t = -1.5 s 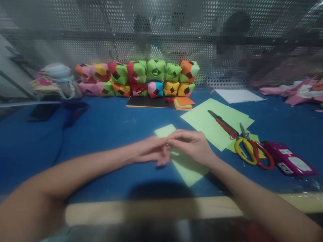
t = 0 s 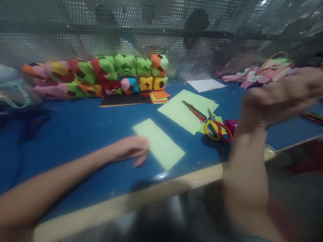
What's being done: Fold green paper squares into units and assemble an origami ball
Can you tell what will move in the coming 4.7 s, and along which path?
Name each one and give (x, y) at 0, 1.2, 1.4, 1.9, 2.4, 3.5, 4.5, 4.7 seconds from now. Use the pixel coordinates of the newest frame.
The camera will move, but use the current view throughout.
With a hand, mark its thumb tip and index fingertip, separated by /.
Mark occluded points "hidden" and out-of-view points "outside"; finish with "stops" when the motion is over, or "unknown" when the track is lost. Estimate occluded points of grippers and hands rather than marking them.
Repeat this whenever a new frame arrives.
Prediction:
light green paper strip: (158, 144) (160, 145) (160, 146) (162, 152) (161, 153) (162, 155) stops
left hand: (150, 147)/(139, 153) (138, 131)/(141, 123) (138, 130)/(141, 124) (133, 129)/(137, 130) (134, 129)/(137, 132) stops
right hand: (294, 67)/(284, 97) (151, 130)/(147, 118) (152, 129)/(151, 122) (153, 133)/(151, 138) (150, 136)/(150, 140) (151, 137)/(152, 141) (151, 138)/(152, 144) (151, 141)/(156, 146)

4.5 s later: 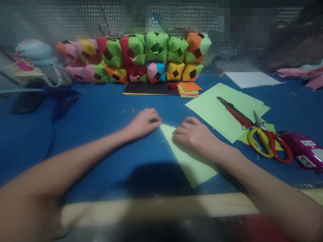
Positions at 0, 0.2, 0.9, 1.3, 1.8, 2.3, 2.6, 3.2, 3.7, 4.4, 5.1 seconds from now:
light green paper strip: (188, 159) (188, 159) (186, 161) (185, 155) (187, 152) (189, 153) (182, 149) (165, 114) (150, 112) (163, 160) (162, 134)
left hand: (160, 122)/(160, 126) (159, 122)/(160, 123) (164, 130)/(164, 133) (162, 130)/(159, 133) (171, 143)/(165, 130) (185, 127)/(178, 132) (170, 130)/(175, 124) (148, 122)/(145, 119) (154, 124)/(155, 114) (154, 156)/(155, 154) (155, 149)/(154, 148)
right hand: (177, 136)/(175, 142) (177, 139)/(180, 145) (169, 136)/(169, 135) (191, 138)/(194, 143) (198, 136)/(196, 143) (217, 114)/(208, 113) (231, 106)/(227, 104) (227, 104)/(229, 100) (167, 118)/(168, 125) (174, 147)/(167, 147) (171, 148)/(178, 158)

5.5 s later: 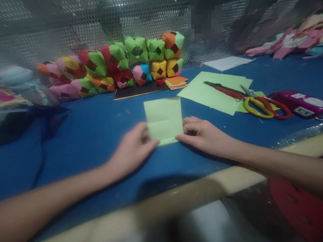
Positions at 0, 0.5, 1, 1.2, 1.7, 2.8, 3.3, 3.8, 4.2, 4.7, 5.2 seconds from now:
light green paper strip: (164, 122) (163, 122) (163, 125) (163, 123) (163, 127) (163, 129) (166, 127) (167, 130) stops
red and black utility knife: (225, 90) (225, 90) (225, 90) (225, 90) (225, 90) (221, 83) (200, 115) (207, 133) (212, 140) (213, 141) (214, 145)
left hand: (158, 140)/(154, 133) (156, 141)/(149, 136) (158, 140)/(160, 139) (164, 143)/(166, 151) (148, 149)/(152, 156) (165, 125)/(158, 111) (165, 129)/(161, 105) (163, 130)/(161, 104) (172, 140)/(179, 138) stops
right hand: (176, 136)/(190, 142) (176, 136)/(189, 141) (177, 136)/(179, 137) (176, 142)/(168, 146) (189, 146)/(180, 148) (219, 87)/(220, 91) (207, 119)/(198, 117) (214, 134)/(203, 133) (223, 141)/(209, 140) (226, 144)/(212, 143) (227, 150)/(212, 149)

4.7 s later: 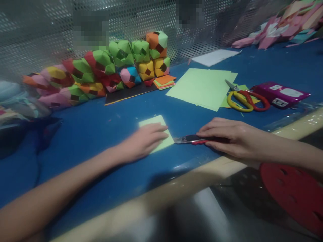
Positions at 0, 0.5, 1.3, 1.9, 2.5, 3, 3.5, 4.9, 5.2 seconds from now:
red and black utility knife: (197, 140) (196, 144) (190, 149) (186, 153) (179, 157) (175, 159) (167, 164) (210, 121) (210, 121)
left hand: (162, 142)/(168, 139) (162, 142)/(168, 140) (163, 141)/(169, 141) (163, 142)/(169, 141) (163, 142)/(169, 141) (164, 142)/(169, 140) (164, 142)/(170, 141) (146, 124)/(149, 126) (158, 138)/(151, 128)
right hand: (207, 142)/(197, 141) (207, 147)/(195, 147) (204, 154)/(189, 151) (202, 158)/(187, 155) (193, 162)/(179, 157) (190, 165)/(175, 159) (185, 168)/(171, 165) (175, 148)/(167, 144) (177, 134)/(168, 134)

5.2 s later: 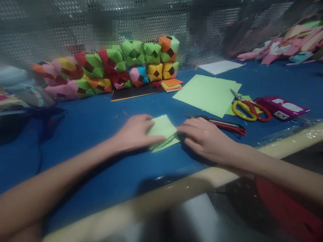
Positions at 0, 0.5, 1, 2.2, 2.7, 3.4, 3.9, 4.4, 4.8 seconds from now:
light green paper strip: (163, 130) (161, 127) (161, 127) (147, 107) (137, 97) (160, 122) (165, 120) (160, 137) (162, 131)
folded green paper triangle: (166, 145) (166, 145) (166, 140) (159, 140) (167, 107) (167, 101) stops
left hand: (165, 137)/(156, 128) (161, 137)/(157, 130) (161, 140)/(156, 129) (138, 113)/(140, 113) (132, 106)/(131, 101) (150, 131)/(154, 131) (145, 123)/(153, 118) (153, 122)/(152, 112) (149, 122)/(151, 116)
right hand: (184, 135)/(175, 134) (184, 133)/(169, 131) (184, 144)/(174, 146) (166, 130)/(167, 130) (180, 104)/(179, 105) (177, 109)/(172, 111) (166, 113)/(172, 116) (165, 121)/(165, 124) (168, 117)/(165, 112)

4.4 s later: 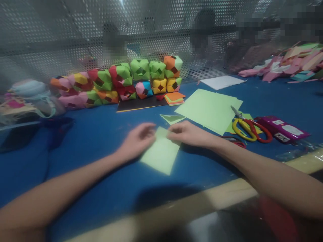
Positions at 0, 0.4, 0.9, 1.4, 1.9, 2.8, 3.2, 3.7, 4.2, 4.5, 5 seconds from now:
light green paper strip: (161, 152) (164, 146) (169, 149) (170, 142) (174, 153) (164, 172) (169, 163) (167, 149) (166, 150) stops
left hand: (155, 137)/(155, 126) (152, 137)/(154, 130) (155, 140)/(151, 149) (150, 136)/(148, 145) (154, 143)/(155, 146) (152, 146)/(155, 149) (154, 147)/(154, 148) (151, 140)/(148, 144) (148, 140)/(149, 143) stops
right hand: (167, 137)/(167, 140) (170, 133)/(167, 127) (168, 131)/(170, 132) (168, 128)/(173, 132) (166, 134)/(166, 136) (167, 157)/(170, 167) (163, 141)/(160, 145) (165, 137)/(164, 137) (166, 140)/(165, 146) (164, 145)/(162, 147) (165, 147)/(164, 151)

